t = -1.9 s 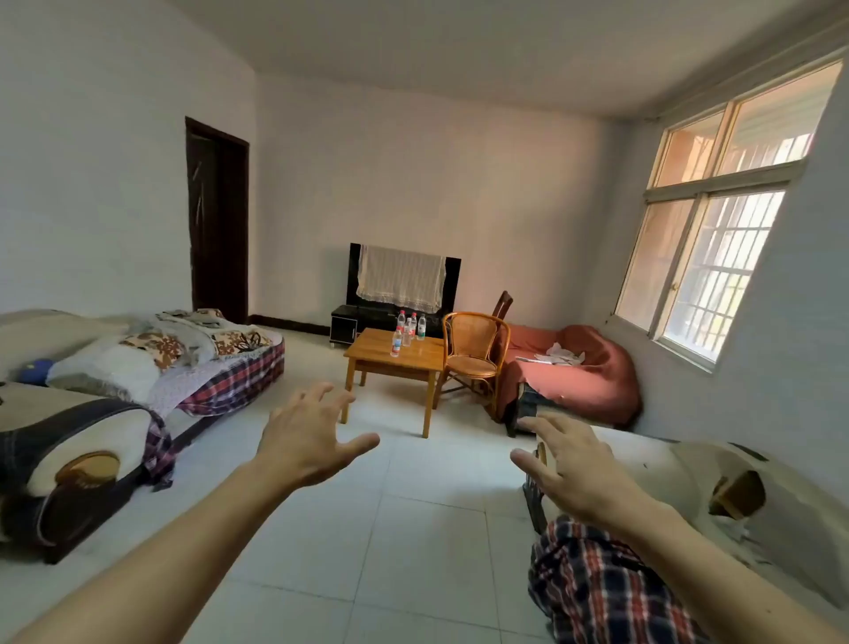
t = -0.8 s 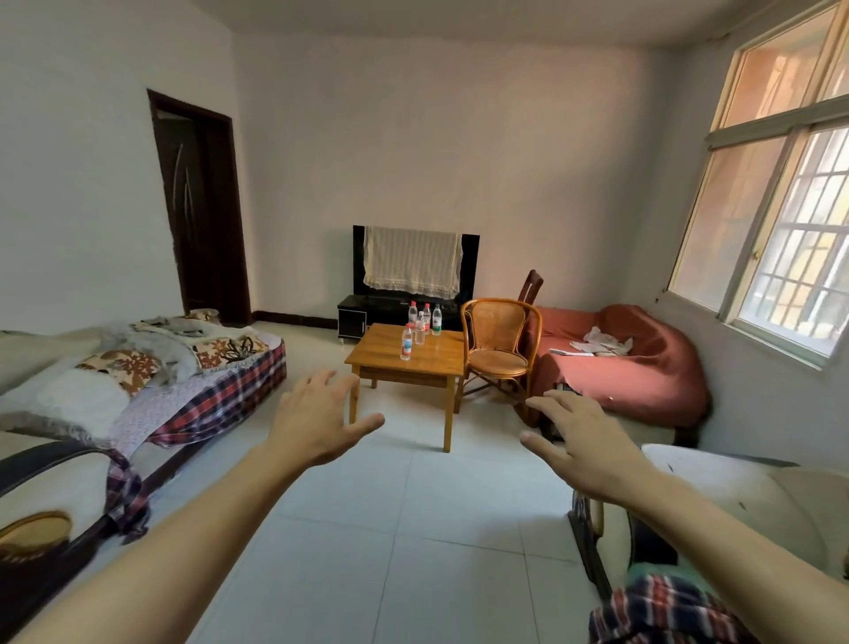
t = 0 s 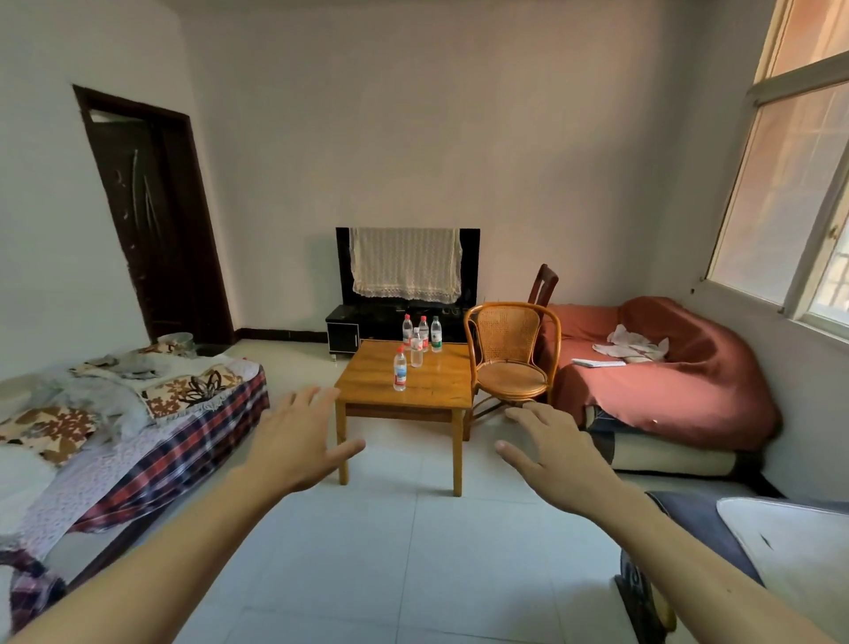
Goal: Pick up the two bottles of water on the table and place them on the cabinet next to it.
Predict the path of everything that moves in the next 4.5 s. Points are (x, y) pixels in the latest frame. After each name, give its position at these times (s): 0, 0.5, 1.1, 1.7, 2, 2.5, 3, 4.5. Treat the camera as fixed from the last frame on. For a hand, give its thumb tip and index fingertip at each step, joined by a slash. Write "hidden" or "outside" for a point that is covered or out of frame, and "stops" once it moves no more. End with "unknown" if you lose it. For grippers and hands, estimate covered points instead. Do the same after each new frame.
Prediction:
left hand: (367, 436)/(339, 384) (391, 369)/(371, 345) (401, 334)/(387, 323) (406, 312)/(393, 305) (403, 314)/(392, 310) (394, 312)/(385, 310) (396, 319)/(385, 319) (393, 335)/(386, 342)
right hand: (498, 440)/(504, 404) (474, 360)/(480, 346) (455, 325)/(461, 317) (445, 306)/(448, 303) (437, 308)/(441, 307) (423, 304)/(429, 311) (423, 319)/(426, 321) (415, 343)/(421, 337)

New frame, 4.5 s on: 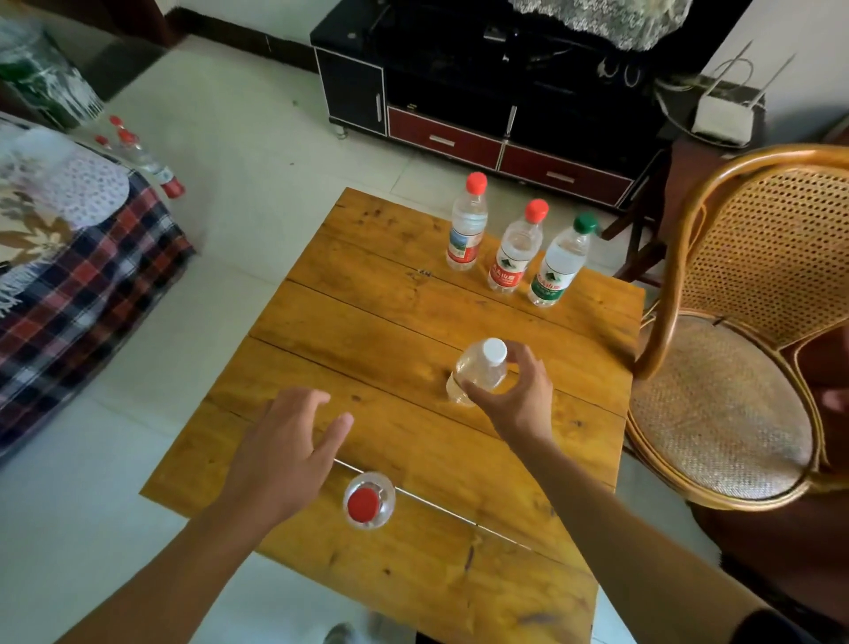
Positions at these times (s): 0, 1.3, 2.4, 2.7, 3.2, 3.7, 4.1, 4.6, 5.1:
small red-capped water bottle: (369, 501) (369, 501) (367, 499) (354, 501) outside hidden hidden hidden hidden
white-capped clear water bottle: (478, 372) (445, 530) (453, 531) (466, 532) outside hidden hidden hidden hidden
left hand: (348, 414)/(331, 392) (351, 554)/(332, 490) (389, 542)/(359, 484) (381, 567)/(344, 488) unknown
right hand: (463, 384)/(496, 348) (423, 567)/(461, 513) (425, 563)/(469, 519) (431, 588)/(487, 516) unknown

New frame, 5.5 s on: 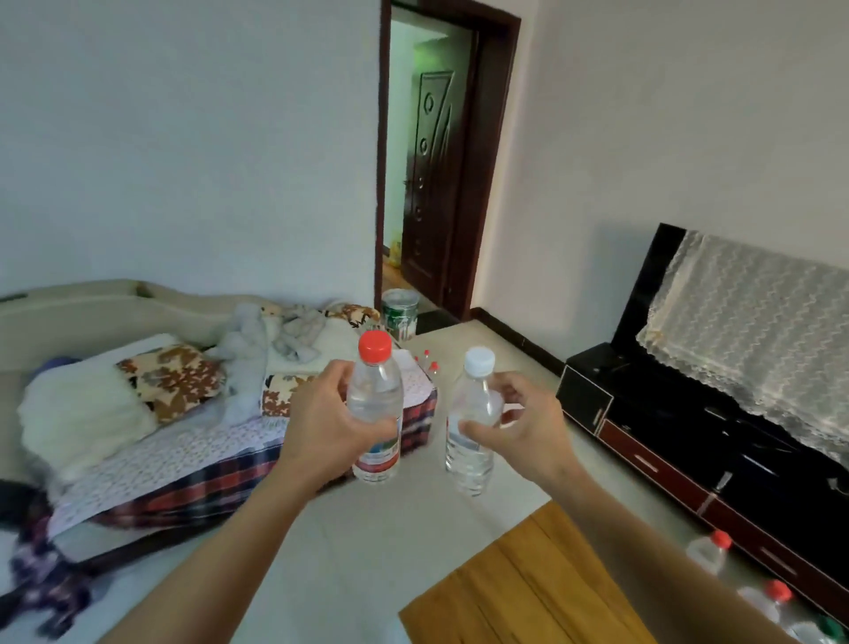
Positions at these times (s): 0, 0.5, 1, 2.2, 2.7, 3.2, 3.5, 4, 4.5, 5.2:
small red-capped water bottle: (375, 409) (209, 420) outside outside outside hidden hidden outside outside outside
white-capped clear water bottle: (474, 421) (302, 397) (52, 503) outside outside outside outside outside outside outside
left hand: (397, 427)/(373, 382) (241, 423)/(190, 387) outside outside unknown
right hand: (460, 426)/(482, 383) (294, 408)/(307, 370) (43, 525)/(54, 461) outside outside outside outside outside outside outside

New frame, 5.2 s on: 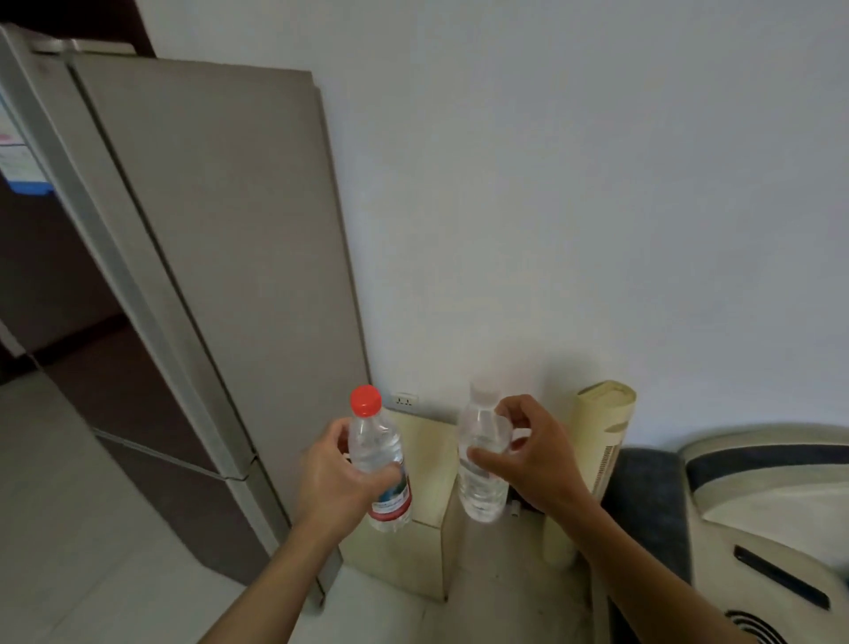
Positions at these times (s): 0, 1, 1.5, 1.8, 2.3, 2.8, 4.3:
small red-capped water bottle: (378, 461) (373, 324) (386, 336) (380, 348) (381, 375) (382, 388) (383, 390)
white-capped clear water bottle: (484, 453) (429, 335) (432, 341) (426, 353) (424, 380) (419, 394) (408, 394)
left hand: (400, 474)/(375, 438) (385, 341)/(373, 324) (398, 349)/(382, 333) (393, 360)/(378, 343) (394, 383)/(379, 371) (394, 394)/(379, 383) (387, 398)/(376, 387)
right hand: (467, 454)/(493, 419) (426, 346)/(440, 329) (426, 350)/(438, 335) (419, 363)/(430, 345) (416, 389)/(427, 371) (412, 402)/(421, 384) (402, 403)/(411, 387)

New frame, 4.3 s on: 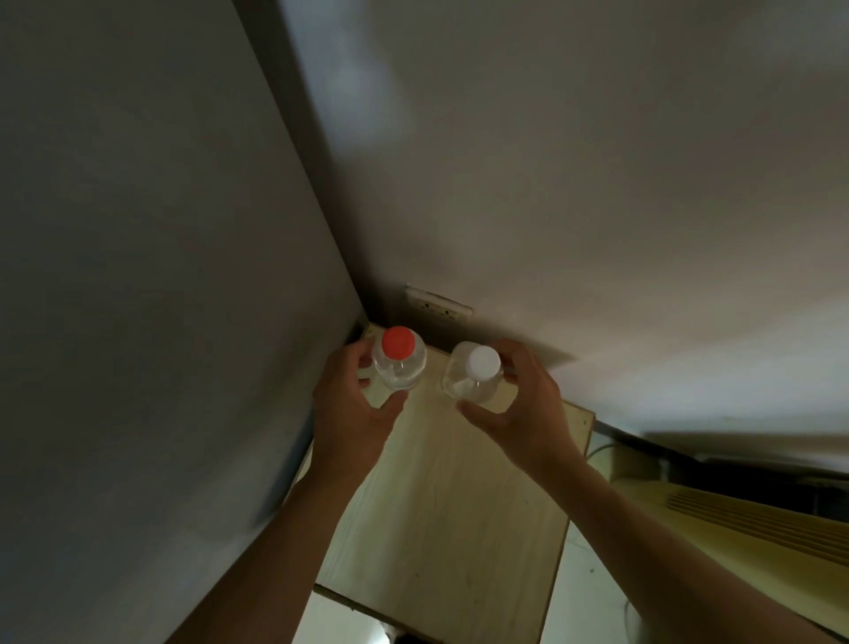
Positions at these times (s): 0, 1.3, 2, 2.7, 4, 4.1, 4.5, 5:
small red-capped water bottle: (399, 359) outside outside hidden hidden hidden hidden hidden
white-capped clear water bottle: (472, 372) outside outside hidden hidden hidden hidden hidden

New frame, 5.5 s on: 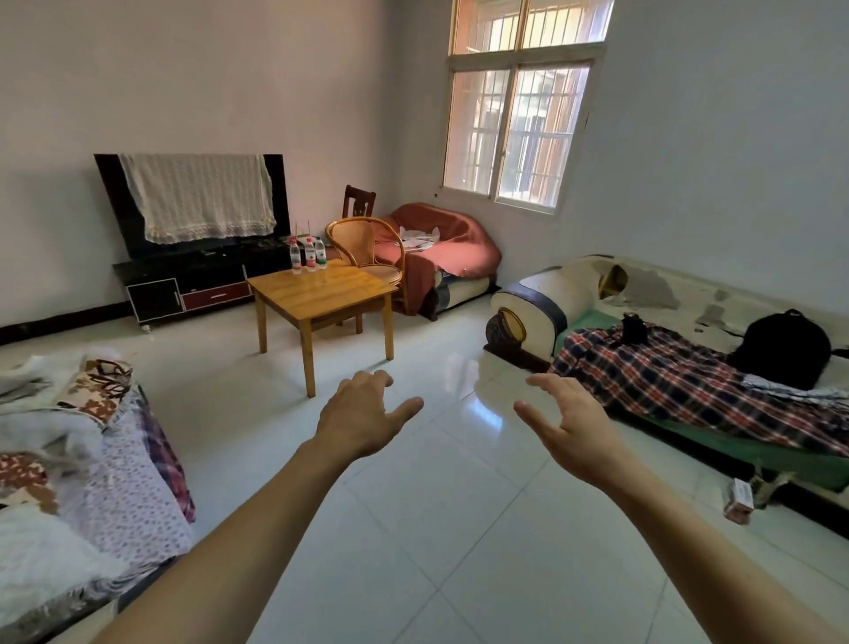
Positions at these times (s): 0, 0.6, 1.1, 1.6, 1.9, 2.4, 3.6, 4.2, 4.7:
left hand: (422, 399)/(391, 378) (443, 318)/(419, 307) (424, 283)/(404, 277) (380, 254)/(365, 252) (357, 250)/(342, 249) (299, 229)/(283, 229) (202, 199)/(193, 199) (207, 195)/(205, 195) (244, 195)/(244, 194)
right hand: (514, 403)/(525, 377) (502, 306)/(507, 296) (469, 271)/(472, 263) (413, 244)/(415, 239) (387, 236)/(389, 234) (327, 219)/(327, 217) (231, 197)/(235, 196) (232, 193)/(240, 193) (264, 198)/(273, 198)

